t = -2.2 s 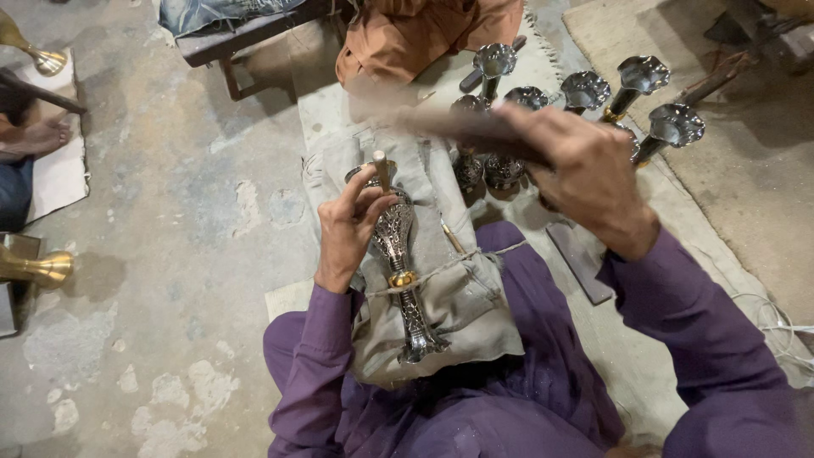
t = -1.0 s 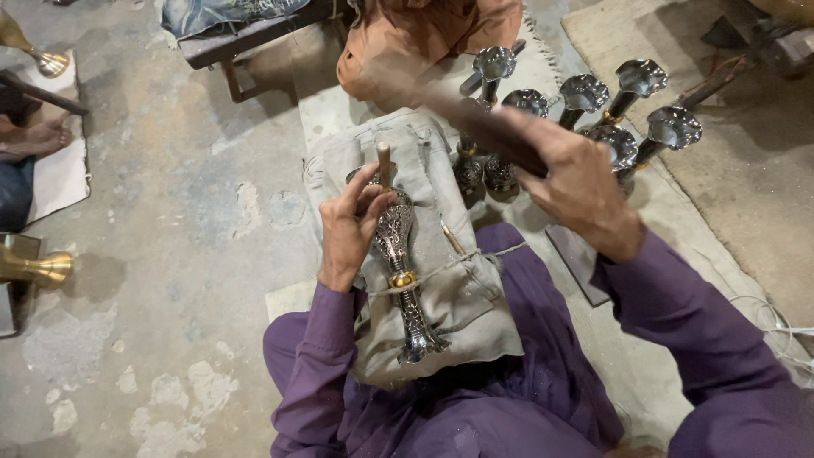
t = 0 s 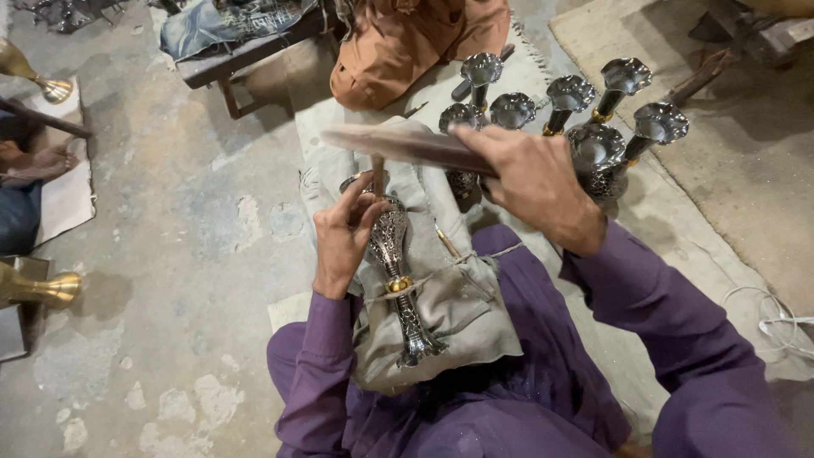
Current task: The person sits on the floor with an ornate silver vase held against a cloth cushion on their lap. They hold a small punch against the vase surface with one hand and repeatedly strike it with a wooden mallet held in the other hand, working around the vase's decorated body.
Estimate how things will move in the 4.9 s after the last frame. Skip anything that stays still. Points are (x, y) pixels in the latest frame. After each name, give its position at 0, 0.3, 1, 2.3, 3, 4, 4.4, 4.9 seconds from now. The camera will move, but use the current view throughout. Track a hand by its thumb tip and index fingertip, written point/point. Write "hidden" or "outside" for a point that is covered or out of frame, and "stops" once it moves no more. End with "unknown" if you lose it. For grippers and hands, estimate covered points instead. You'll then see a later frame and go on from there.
wooden mallet: (445, 151) (456, 158) (601, 252) (494, 175) (497, 179) (496, 176) (485, 157) (481, 169)
small metal punch: (379, 179) (372, 184) (242, 344) (422, 225) stops
left hand: (381, 203)/(372, 169) (379, 200)/(370, 168) (263, 333)/(230, 327) (421, 248)/(414, 212) (422, 247)/(413, 214) stops
right hand: (482, 170)/(459, 129) (492, 175)/(461, 134) (497, 314)/(505, 305) (530, 203)/(504, 157) (525, 202)/(494, 155) (520, 185)/(493, 147) (517, 194)/(488, 152) (512, 197)/(482, 156)

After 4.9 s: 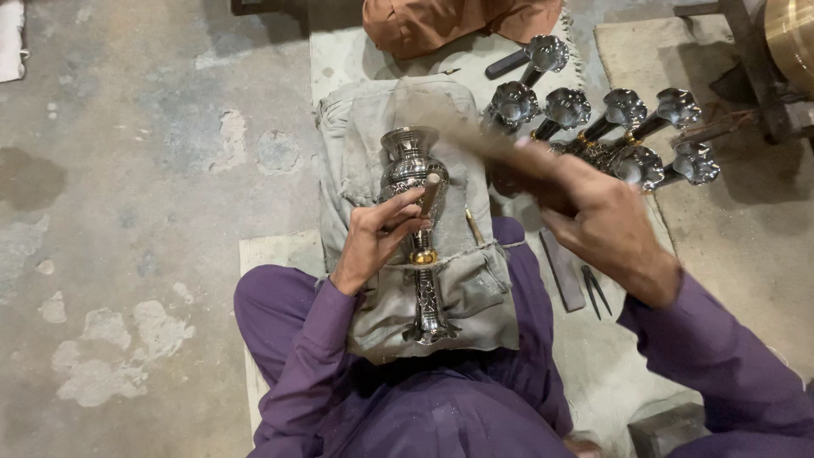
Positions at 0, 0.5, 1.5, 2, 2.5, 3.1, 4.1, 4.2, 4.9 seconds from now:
wooden mallet: (515, 160) (523, 167) (457, 145) (467, 150) (478, 155) (446, 167) (492, 206) (520, 185) (526, 161)
small metal punch: (427, 198) (426, 202) (390, 200) (390, 198) (390, 197) (369, 201) (427, 210) (433, 207) (422, 199)
left hand: (421, 224)/(422, 186) (417, 227)/(417, 188) (401, 221)/(380, 190) (401, 219)/(382, 186) (401, 220)/(382, 188) (380, 207)/(365, 185) (415, 231)/(430, 192) (415, 232)/(430, 192) (414, 225)/(419, 183)
right hand: (535, 197)/(523, 147) (542, 198)/(522, 154) (501, 173)/(481, 121) (498, 157)/(469, 109) (498, 160)/(468, 121) (502, 202)/(487, 154) (524, 228)/(536, 227) (518, 225)/(533, 213) (529, 212)/(532, 175)

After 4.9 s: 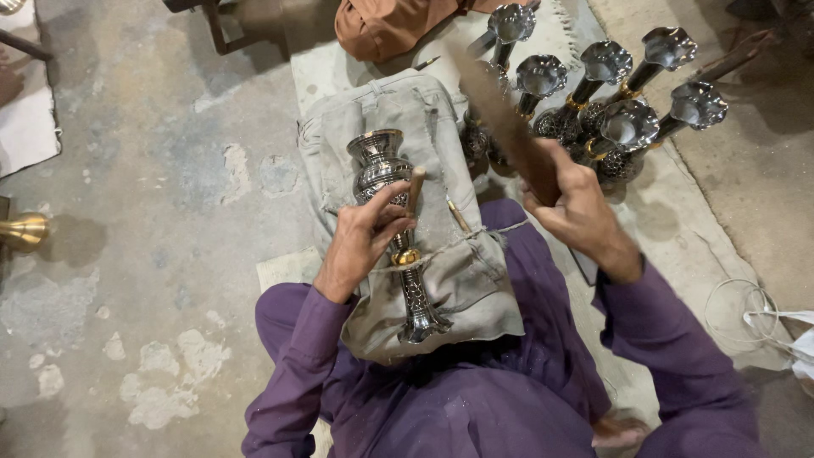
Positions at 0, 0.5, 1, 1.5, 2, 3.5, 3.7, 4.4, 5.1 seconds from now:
wooden mallet: (511, 137) (513, 131) (519, 155) (522, 178) (518, 179) (555, 238) (510, 191) (489, 184) (510, 149)
small metal punch: (413, 195) (416, 192) (420, 193) (420, 195) (421, 194) (380, 196) (416, 202) (418, 207) (407, 192)
left hand: (411, 222)/(407, 180) (409, 220)/(408, 182) (410, 220)/(413, 182) (410, 220)/(414, 182) (409, 220)/(414, 181) (391, 225)/(377, 186) (405, 226)/(409, 190) (407, 229)/(416, 189) (402, 220)/(400, 184)
right hand: (524, 188)/(520, 150) (535, 193)/(528, 157) (528, 202)/(519, 167) (522, 207)/(516, 175) (526, 212)/(512, 180) (483, 274)/(499, 264) (483, 254)/(496, 233) (532, 201)/(519, 165) (529, 195)/(523, 138)

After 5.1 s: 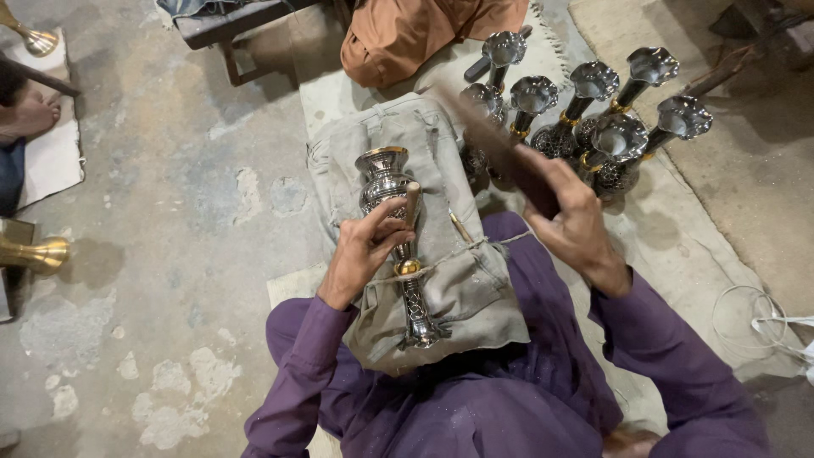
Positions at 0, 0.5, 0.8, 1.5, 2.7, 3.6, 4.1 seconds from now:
wooden mallet: (509, 163) (501, 176) (512, 167) (520, 178) (465, 300) (541, 264) (506, 189)
small metal punch: (411, 207) (414, 208) (416, 208) (420, 208) (365, 238) (369, 221) (417, 216)
left hand: (407, 234)/(404, 199) (409, 235)/(406, 201) (407, 233)/(407, 201) (409, 232)/(412, 197) (389, 259)/(368, 230) (381, 239)/(363, 205) (414, 239)/(414, 203)
right hand: (529, 207)/(520, 152) (520, 203)/(514, 159) (533, 212)/(521, 163) (542, 211)/(529, 170) (472, 347)/(464, 296) (494, 297)/(507, 282) (510, 228)/(524, 182)

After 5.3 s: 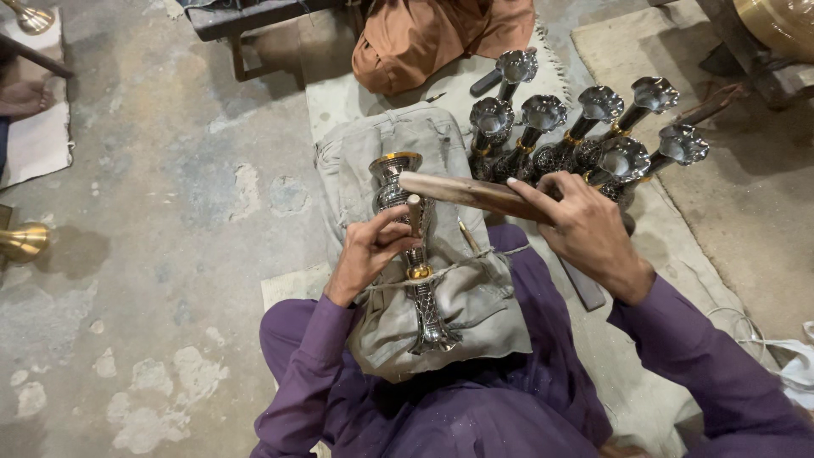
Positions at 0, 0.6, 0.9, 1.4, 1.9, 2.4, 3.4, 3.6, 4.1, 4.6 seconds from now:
wooden mallet: (502, 201) (516, 163) (513, 174) (517, 180) (521, 195) (515, 206) (543, 244) (536, 198) (510, 231) (510, 204)
small metal punch: (415, 218) (416, 215) (418, 214) (417, 215) (416, 219) (415, 223) (436, 221) (435, 217) (441, 225) (435, 212)
left hand: (413, 240)/(410, 203) (412, 239)/(411, 204) (413, 240)/(411, 207) (412, 241)/(412, 208) (411, 242)/(411, 210) (411, 242)/(410, 208) (420, 245)/(430, 211) (421, 244)/(434, 207) (423, 246)/(441, 211) (425, 238)/(432, 203)
right hand: (535, 220)/(514, 181) (544, 187)/(533, 142) (539, 202)/(522, 159) (540, 212)/(523, 166) (537, 217)/(522, 178) (547, 213)/(519, 183) (480, 301)/(488, 295) (516, 256)/(523, 253) (538, 262)/(538, 232) (530, 236)/(528, 192)

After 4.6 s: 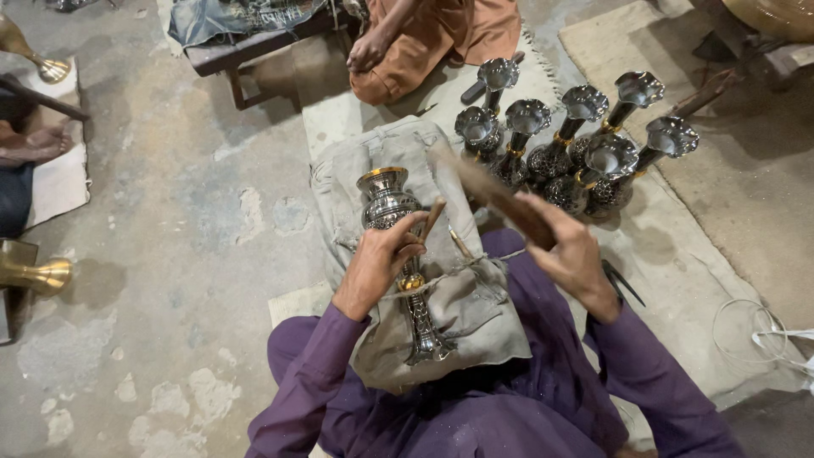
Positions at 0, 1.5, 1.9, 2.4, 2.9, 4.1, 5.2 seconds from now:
wooden mallet: (506, 207) (523, 221) (518, 231) (520, 231) (522, 240) (477, 309) (519, 194)
small metal punch: (430, 221) (436, 223) (437, 226) (439, 227) (433, 225) (378, 252) (426, 228)
left hand: (422, 247)/(426, 213) (426, 246)/(431, 214) (419, 249)/(430, 215) (424, 248)/(431, 218) (421, 244)/(429, 216) (390, 266)/(364, 232) (416, 253)/(423, 214)
right hand: (529, 238)/(523, 194) (553, 253)/(541, 218) (554, 255)/(534, 224) (556, 255)/(536, 221) (554, 268)/(539, 230) (492, 331)/(478, 304) (525, 237)/(523, 193)

